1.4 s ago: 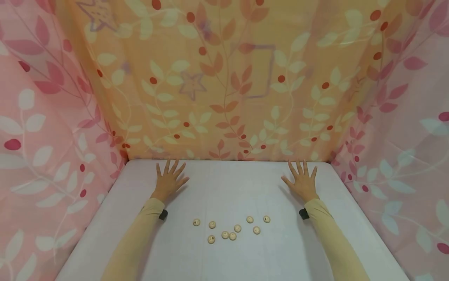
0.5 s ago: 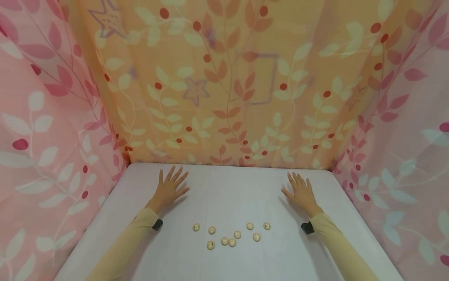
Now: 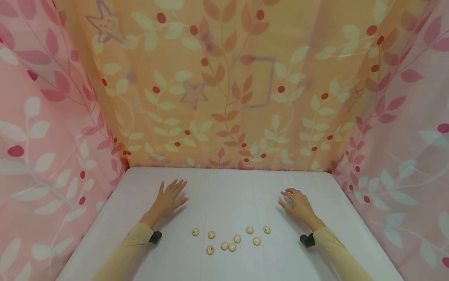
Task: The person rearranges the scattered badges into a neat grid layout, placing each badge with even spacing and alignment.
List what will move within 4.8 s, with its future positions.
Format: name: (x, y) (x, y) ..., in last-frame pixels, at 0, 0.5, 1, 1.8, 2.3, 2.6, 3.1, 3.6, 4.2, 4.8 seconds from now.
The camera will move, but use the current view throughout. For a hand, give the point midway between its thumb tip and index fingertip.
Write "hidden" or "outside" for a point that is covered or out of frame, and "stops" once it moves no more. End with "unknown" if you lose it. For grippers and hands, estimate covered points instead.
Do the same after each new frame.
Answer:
round cream badge with dark mark: (195, 232) (195, 232) (195, 232) (197, 231) (196, 230) (197, 230) (199, 221) (202, 210) (204, 200) (206, 195)
left hand: (185, 192) (187, 207) (194, 225) (197, 234) (196, 233) (196, 232) (200, 224) (202, 213) (204, 201) (206, 196)
right hand: (280, 199) (272, 212) (267, 222) (265, 230) stops

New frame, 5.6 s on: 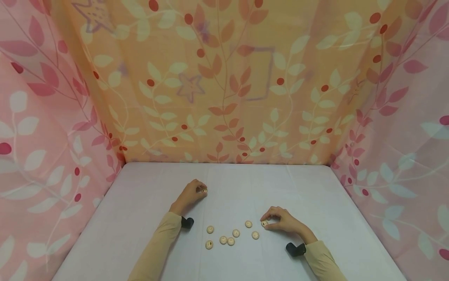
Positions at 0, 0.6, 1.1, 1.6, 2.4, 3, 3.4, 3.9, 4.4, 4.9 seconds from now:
round cream badge: (210, 229) (210, 229) (210, 229) (210, 229) (210, 230) (211, 230) (209, 227) (204, 216) (198, 208) (193, 198)
left hand: (205, 192) (203, 198) (205, 206) (208, 218) (210, 231) (210, 233) (209, 229) (203, 220) (196, 210) (190, 201)

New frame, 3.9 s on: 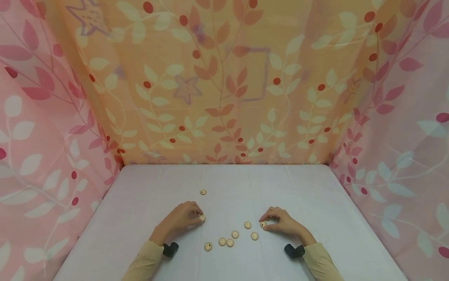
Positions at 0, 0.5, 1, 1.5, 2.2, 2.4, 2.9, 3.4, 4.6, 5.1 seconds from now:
round cream badge: (202, 218) (196, 209) (191, 200) (188, 195) stops
left hand: (202, 221) (195, 212) (189, 202) (186, 196) (185, 194) (185, 193) (186, 194) (190, 201) (203, 233) (207, 244)

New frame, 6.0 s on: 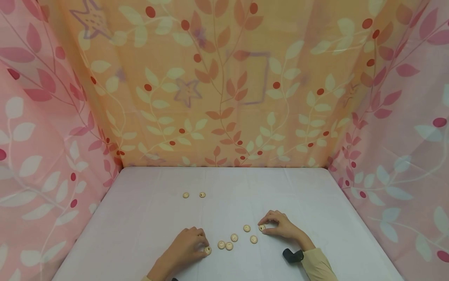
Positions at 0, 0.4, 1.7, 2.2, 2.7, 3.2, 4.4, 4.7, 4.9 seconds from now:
round cream badge with dark mark: (208, 251) (206, 247) (181, 222) (175, 211) (170, 206) (168, 200) stops
left hand: (207, 253) (206, 249) (179, 224) (173, 214) (168, 208) (165, 202) stops

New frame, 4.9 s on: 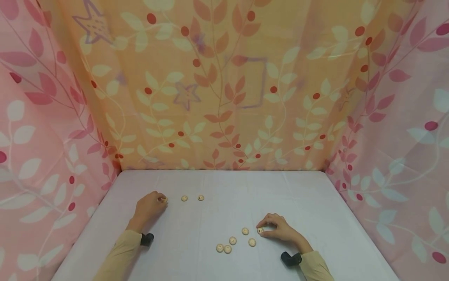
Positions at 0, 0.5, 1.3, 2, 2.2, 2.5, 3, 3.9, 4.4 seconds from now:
left hand: (163, 202) (168, 204) (182, 213) (196, 222) (200, 227) (207, 234) (215, 244) (218, 250) (218, 251)

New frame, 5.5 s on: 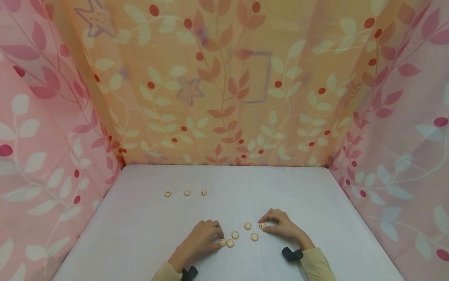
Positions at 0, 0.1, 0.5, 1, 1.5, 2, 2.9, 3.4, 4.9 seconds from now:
round cream badge: (222, 242) (222, 242) (222, 242) (219, 237) (212, 229) (207, 223) (203, 212) (202, 208) (202, 207)
left hand: (222, 245) (222, 245) (221, 245) (218, 239) (211, 232) (205, 224) (201, 215) (200, 209) (200, 208)

